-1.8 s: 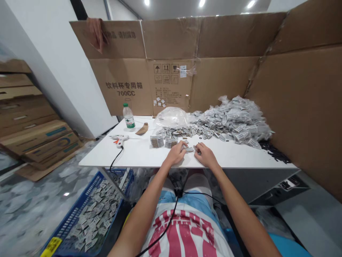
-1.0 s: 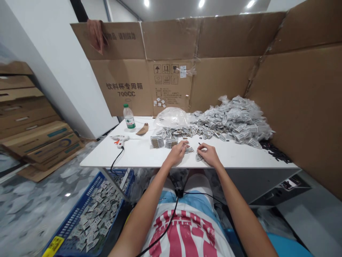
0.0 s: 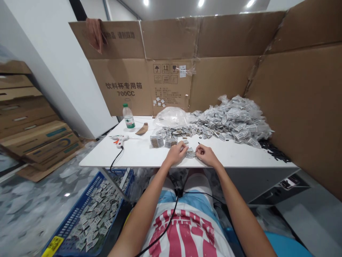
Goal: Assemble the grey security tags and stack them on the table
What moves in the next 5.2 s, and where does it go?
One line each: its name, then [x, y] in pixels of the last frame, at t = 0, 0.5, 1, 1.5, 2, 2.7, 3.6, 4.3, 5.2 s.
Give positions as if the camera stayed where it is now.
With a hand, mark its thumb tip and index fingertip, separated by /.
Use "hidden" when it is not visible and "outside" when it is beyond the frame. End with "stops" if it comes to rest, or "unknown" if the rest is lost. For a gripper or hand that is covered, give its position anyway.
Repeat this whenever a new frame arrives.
left hand: [188, 148]/[187, 149] [193, 154]/[189, 154] [189, 153]/[189, 153] [189, 153]/[189, 154] [189, 153]/[188, 154] [190, 155]/[190, 153] [190, 156]/[192, 156] [190, 155]/[192, 155] [186, 150]/[190, 143]
right hand: [197, 154]/[197, 153] [194, 153]/[193, 153] [198, 150]/[202, 154] [195, 151]/[198, 153] [195, 152]/[195, 152] [193, 155]/[193, 154] [198, 147]/[197, 154] [196, 145]/[196, 148] [197, 135]/[196, 135]

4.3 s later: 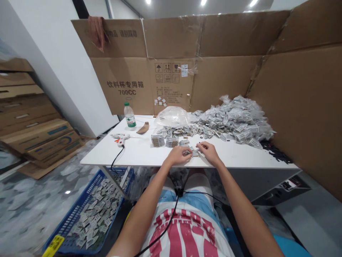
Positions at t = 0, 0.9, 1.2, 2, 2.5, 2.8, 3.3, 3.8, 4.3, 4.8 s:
small bag of grey tags: hidden [199, 135] [206, 142] [193, 151] stops
left hand: [190, 155]/[193, 154] [186, 149]/[191, 142] [187, 147]/[191, 144] [186, 145]/[188, 144] [187, 146]/[187, 145] [188, 147]/[187, 146] [188, 147]/[187, 145] [189, 147]/[189, 146] [189, 148]/[190, 147] [189, 150]/[191, 150]
right hand: [197, 145]/[196, 148] [198, 135]/[196, 134] [204, 143]/[206, 144] [197, 155]/[197, 151] [196, 157]/[195, 152] [196, 150]/[196, 149] [188, 150]/[188, 151] [191, 148]/[191, 150] [196, 146]/[195, 150] [196, 150]/[197, 153]

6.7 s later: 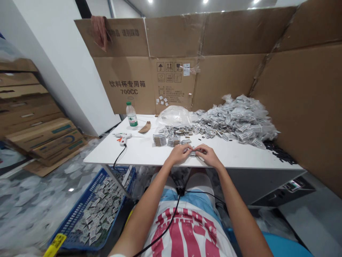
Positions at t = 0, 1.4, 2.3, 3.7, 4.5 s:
small bag of grey tags: hidden hidden [213, 134] [216, 135] [200, 144]
right hand: [196, 152]/[194, 151] [198, 150]/[196, 150] [209, 140]/[209, 136] [214, 135]/[216, 134] [204, 142]/[202, 139]

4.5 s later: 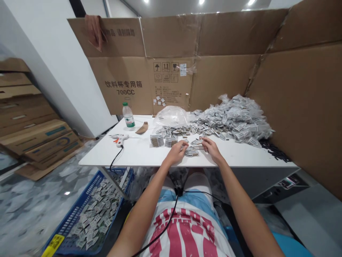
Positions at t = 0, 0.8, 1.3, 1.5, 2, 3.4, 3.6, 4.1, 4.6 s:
small bag of grey tags: [197, 144] [191, 150] [191, 151] [190, 151] [190, 151] [189, 151] [188, 151] [188, 151] [191, 150]
right hand: [202, 142]/[200, 139] [197, 150]/[193, 147] [196, 150]/[193, 148] [195, 152]/[192, 148] [195, 154]/[192, 149] [191, 148]/[191, 149] [189, 148]/[189, 149] [190, 148]/[189, 148] [198, 143]/[197, 146]

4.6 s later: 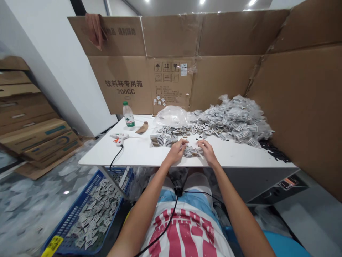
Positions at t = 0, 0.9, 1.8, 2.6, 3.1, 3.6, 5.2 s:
left hand: [186, 146]/[188, 144] [185, 146]/[189, 146] [184, 143]/[186, 144] [180, 145]/[183, 149] [181, 142]/[184, 147] [178, 140]/[179, 147] [195, 155]/[190, 150]
right hand: [198, 143]/[198, 146] [193, 148]/[196, 152] [188, 161]/[192, 162] [182, 165]/[190, 166] [184, 161]/[190, 160] [205, 139]/[205, 137] [211, 134]/[211, 135]

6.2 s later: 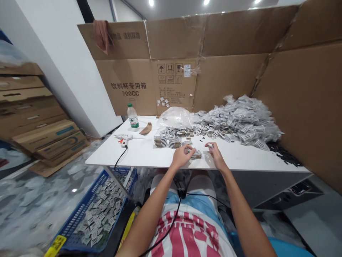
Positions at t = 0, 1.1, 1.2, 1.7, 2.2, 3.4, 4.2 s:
small bag of grey tags: [208, 154] [197, 149] stops
right hand: [210, 148]/[206, 146] [203, 150]/[200, 143] [203, 149]/[201, 144] [202, 152]/[202, 148] [207, 148]/[207, 146] [204, 149]/[203, 148] [204, 149]/[204, 148]

